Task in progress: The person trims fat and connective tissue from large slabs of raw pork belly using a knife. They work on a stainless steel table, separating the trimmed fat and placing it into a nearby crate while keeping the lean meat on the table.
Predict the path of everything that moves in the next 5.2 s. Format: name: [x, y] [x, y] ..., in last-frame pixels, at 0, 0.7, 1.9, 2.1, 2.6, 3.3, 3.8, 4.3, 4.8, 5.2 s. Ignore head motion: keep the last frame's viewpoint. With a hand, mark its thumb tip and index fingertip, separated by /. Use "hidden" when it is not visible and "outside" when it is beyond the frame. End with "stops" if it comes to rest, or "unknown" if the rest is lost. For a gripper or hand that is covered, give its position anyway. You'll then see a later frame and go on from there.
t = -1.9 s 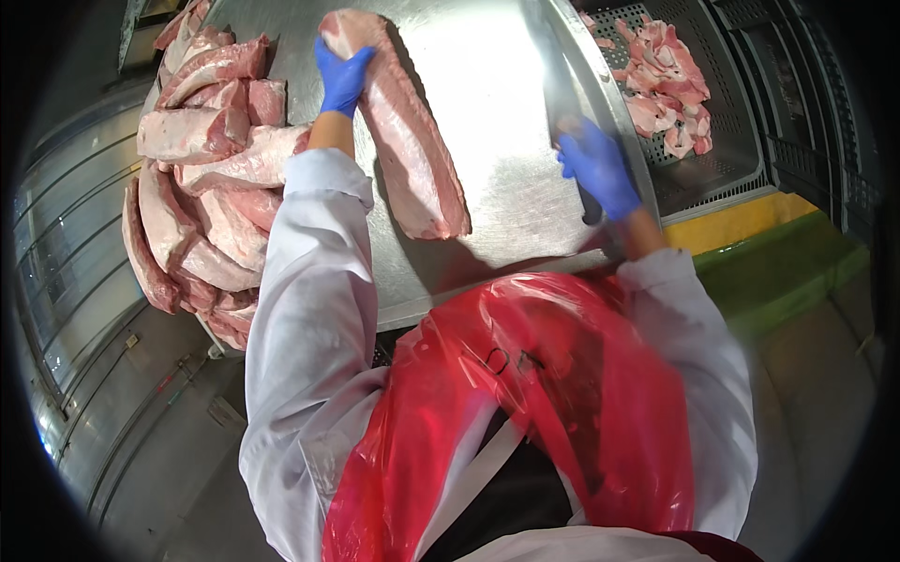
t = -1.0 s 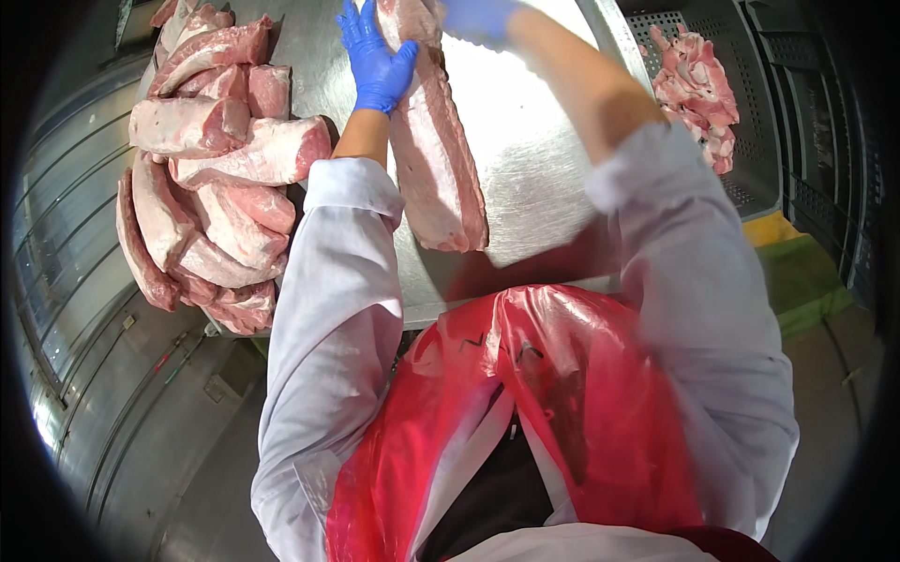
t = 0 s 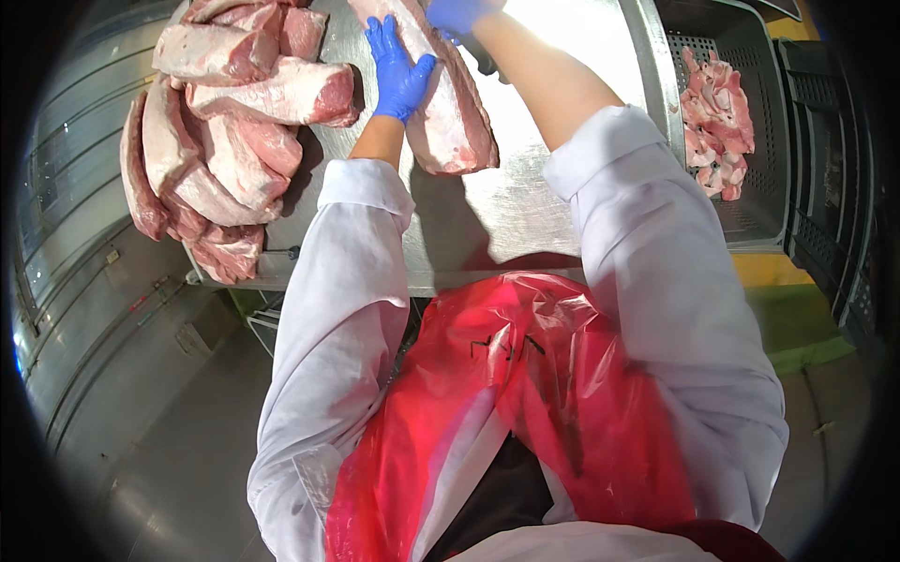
large black-handled knife: [457, 28] [541, 272] [683, 252] [567, 191] [513, 251] [750, 223] [687, 158] [640, 180] [548, 168] [592, 257]
long pork loin slab: [436, 81] [433, 67] [407, 147] [407, 147] [407, 147] [407, 147] [407, 147] [407, 147] [462, 117] [460, 115]
small round pork slice: outside outside outside outside outside [550, 5] [253, 319] hidden hidden hidden
narrow pink meat strip: hidden [476, 114] [500, 205] [453, 242] [399, 259] [505, 29] [297, 305] hidden hidden hidden
left hand: [435, 58]/[389, 16] [462, 41]/[398, 10] [483, 242]/[487, 227] [421, 272]/[422, 262] [380, 283]/[376, 269] [552, 23]/[549, 12] [266, 314]/[257, 304] [363, 238]/[330, 226] [489, 116]/[449, 89] [497, 112]/[465, 82]
right hand: [427, 13]/outside [558, 288]/[555, 246] [675, 272]/[694, 224] [572, 213]/[561, 155] [510, 260]/[473, 234] [735, 251]/[760, 208] [691, 197]/[703, 154] [641, 210]/[650, 149] [557, 179]/[549, 128] [607, 283]/[600, 231]

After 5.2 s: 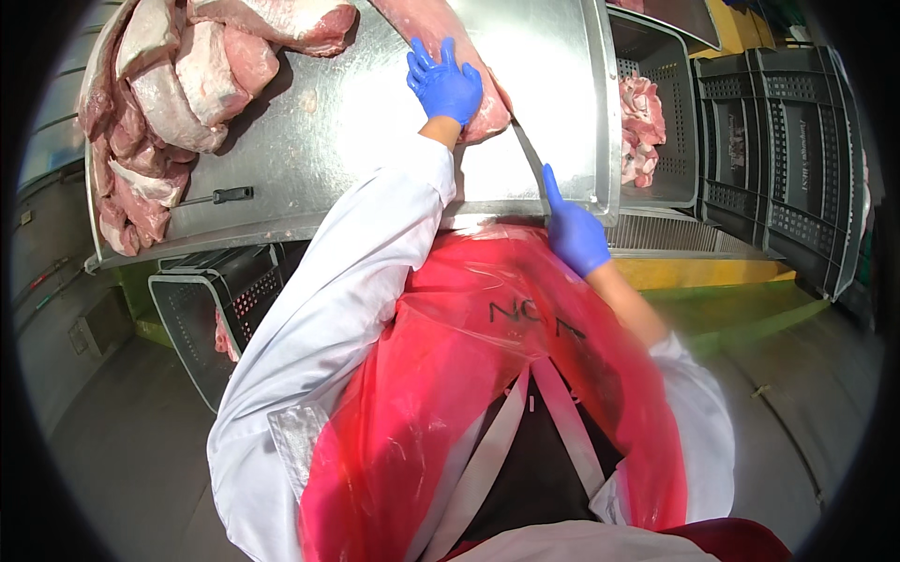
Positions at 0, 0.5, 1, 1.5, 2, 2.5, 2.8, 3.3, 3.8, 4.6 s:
large black-handled knife: [544, 185] [536, 177] [631, 181] [590, 156] [627, 170] [633, 188] [603, 144] [600, 130] [623, 139] [531, 97]
long pork loin slab: [443, 56] [442, 55] [415, 49] [415, 49] [400, 41] [422, 98] [435, 96] [441, 87] [435, 95] [413, 91]
small pink meat trimming: [501, 96] [501, 96] [504, 131] hidden hidden hidden hidden hidden hidden hidden
left hand: [469, 65]/[448, 38] [460, 68]/[439, 42] [490, 133]/[499, 127] [220, 257]/[195, 250] [411, 25]/[387, 18] [434, 78]/[402, 27] [460, 94]/[445, 46] [525, 79]/[518, 63] [506, 114]/[492, 90] [497, 54]/[486, 60]
right hand: [558, 211]/[553, 160] [546, 200]/[542, 154] [624, 218]/[647, 176] [594, 176]/[600, 129] [623, 205]/[644, 162] [625, 216]/[648, 179] [599, 161]/[618, 124] [594, 144]/[616, 115] [613, 162]/[637, 130] [529, 117]/[542, 73]

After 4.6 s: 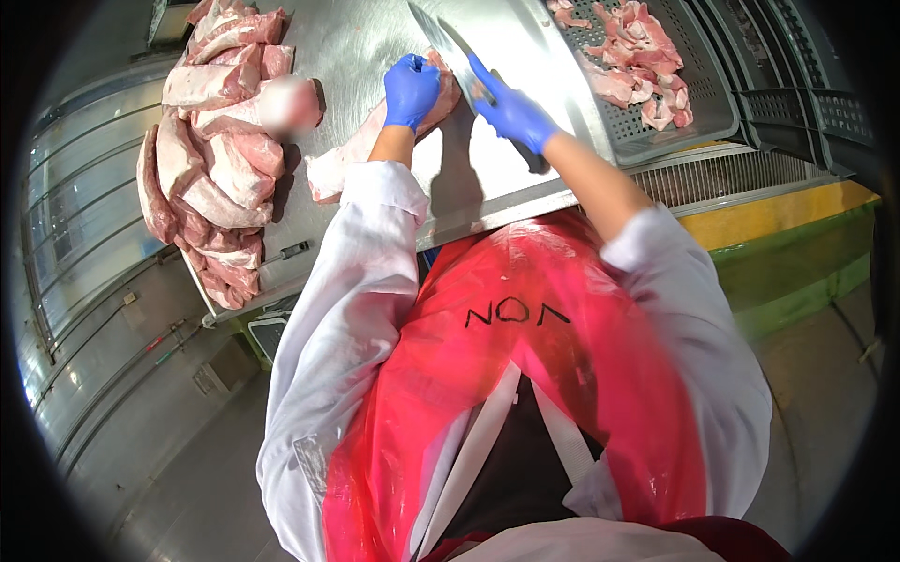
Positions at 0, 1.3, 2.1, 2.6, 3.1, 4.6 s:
large black-handled knife: [477, 89] [477, 73] [467, 98] [449, 97] [467, 142] [372, 200]
long pork loin slab: [374, 133] [378, 132] [403, 123] [388, 126] [377, 136] [377, 136]
long wide strip of pork fat: hidden [435, 63] [436, 56] [446, 67] [456, 79] [445, 52]
left hand: [432, 64]/[429, 73] [435, 72]/[425, 83] [426, 47]/[417, 59] [394, 47]/[397, 52] [441, 55]/[437, 57] [318, 105]/[312, 119]
right hand: [483, 109]/[477, 60] [471, 83]/[469, 39] [466, 106]/[448, 66] [441, 105]/[429, 65] [453, 152]/[446, 119] [371, 209]/[366, 178]

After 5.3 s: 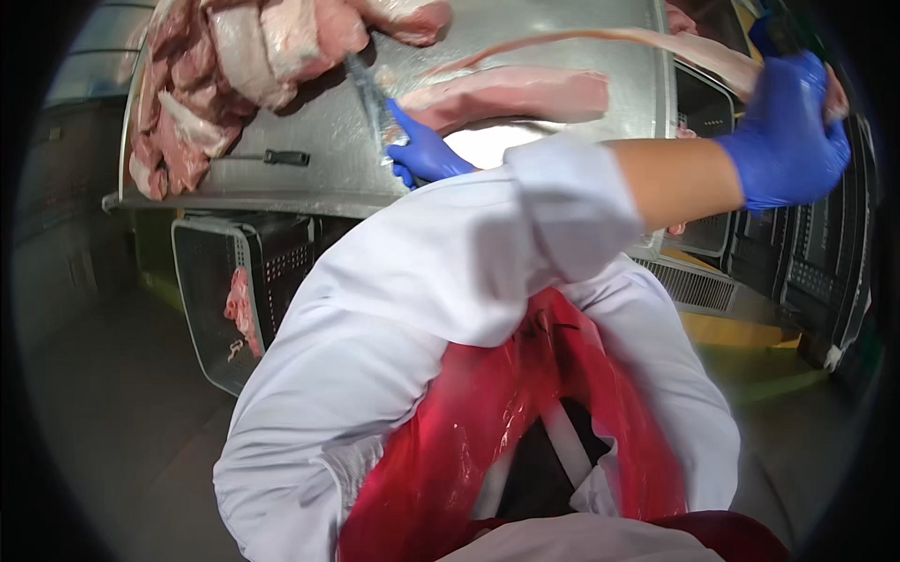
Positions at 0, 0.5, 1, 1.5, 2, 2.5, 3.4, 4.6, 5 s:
large black-handled knife: [390, 129] [624, 129] [635, 127] [618, 99] [606, 124] [587, 137] [583, 149] [580, 142] [615, 199]
long pork loin slab: [499, 93] [504, 92] [552, 107] [520, 109] [516, 109] [496, 109] [496, 109] [505, 117] [512, 121]
long wide strip of pork fat: [661, 41] [700, 158] [700, 158] hidden hidden hidden hidden hidden hidden
small fat scrap: hidden hidden hidden hidden hidden [582, 65] [459, 55] hidden hidden
left hand: [827, 122]/[813, 112] [499, 66]/[484, 52] [603, 83]/[585, 71] [585, 72]/[575, 73] [590, 68]/[582, 67] [596, 55]/[589, 57] [462, 41]/[454, 51] [411, 147]/[399, 124] [497, 129]/[478, 119]
right hand: [399, 161]/[405, 107] [616, 133]/[637, 106] [629, 131]/[652, 112] [615, 104]/[635, 81] [605, 134]/[610, 101] [586, 136]/[592, 99] [585, 152]/[594, 114] [572, 149]/[592, 117] [607, 226]/[628, 180]

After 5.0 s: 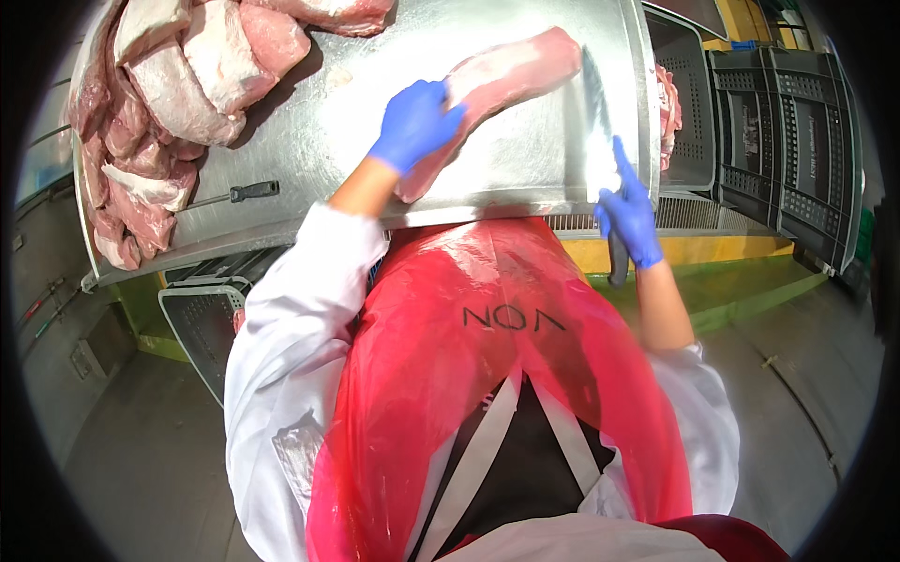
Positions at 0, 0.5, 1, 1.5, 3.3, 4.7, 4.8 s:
large black-handled knife: [605, 162] [532, 65] [532, 118] [512, 92] [444, 160] [343, 147] [336, 147]
thin strip of pork fat: hidden hidden [485, 45] [476, 44] [368, 146] [565, 41] [583, 35]
left hand: [467, 112]/[443, 104] [498, 44]/[489, 48] [489, 30]/[478, 35] [477, 17]/[467, 23] outside/[356, 7] unknown
right hand: [602, 192]/[615, 139] [533, 76]/[544, 41] [531, 113]/[529, 68] [515, 104]/[511, 63] [457, 180]/[450, 130] [367, 218]/[342, 181] [393, 181]/[379, 141]

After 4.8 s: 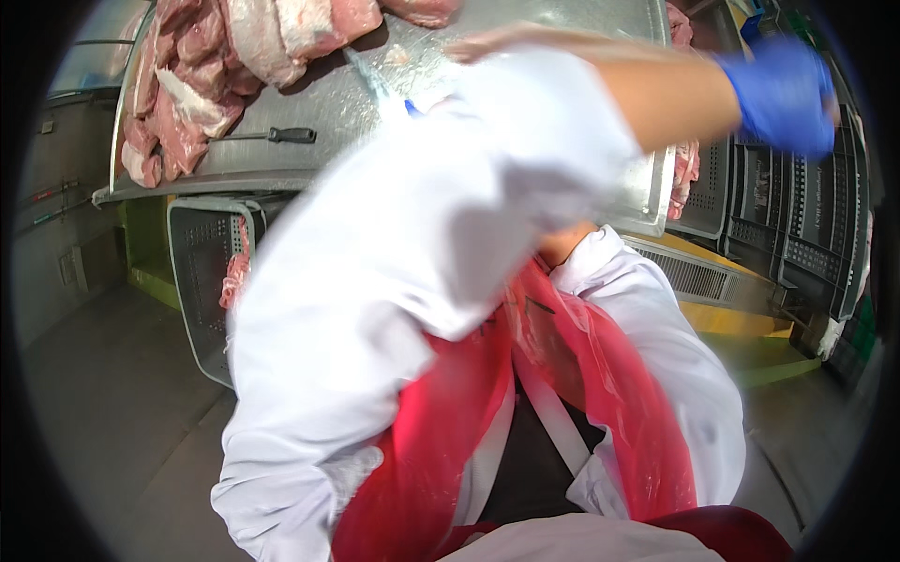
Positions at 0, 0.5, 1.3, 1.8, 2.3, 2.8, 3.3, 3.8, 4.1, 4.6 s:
large black-handled knife: [391, 104] [588, 66] [594, 105] [618, 83] [577, 75] [590, 117] [566, 104] [569, 152] [551, 148] [522, 141]
long pork loin slab: [514, 96] [513, 101] [549, 111] [560, 117] [552, 112] [543, 112] stops
pink strip with silverskin: hidden hidden hidden hidden hidden [543, 68] [550, 65] [542, 68] [535, 71] [270, 140]
left hand: [828, 165]/[825, 158] [503, 140]/[485, 90] [467, 74]/[455, 59] [568, 58]/[557, 69] [558, 46]/[548, 55] [544, 38]/[539, 40] [551, 29]/[551, 35] [556, 19]/[555, 27] [549, 11]/[543, 19] [166, 215]/[175, 198]
right hand: [431, 149]/[429, 113] [585, 67]/[604, 41] [593, 121]/[602, 89] [607, 91]/[626, 64] [587, 95]/[579, 65] [592, 117]/[575, 82] [588, 129]/[571, 96] [575, 162]/[567, 123] [554, 162]/[555, 123] [531, 160]/[527, 115]

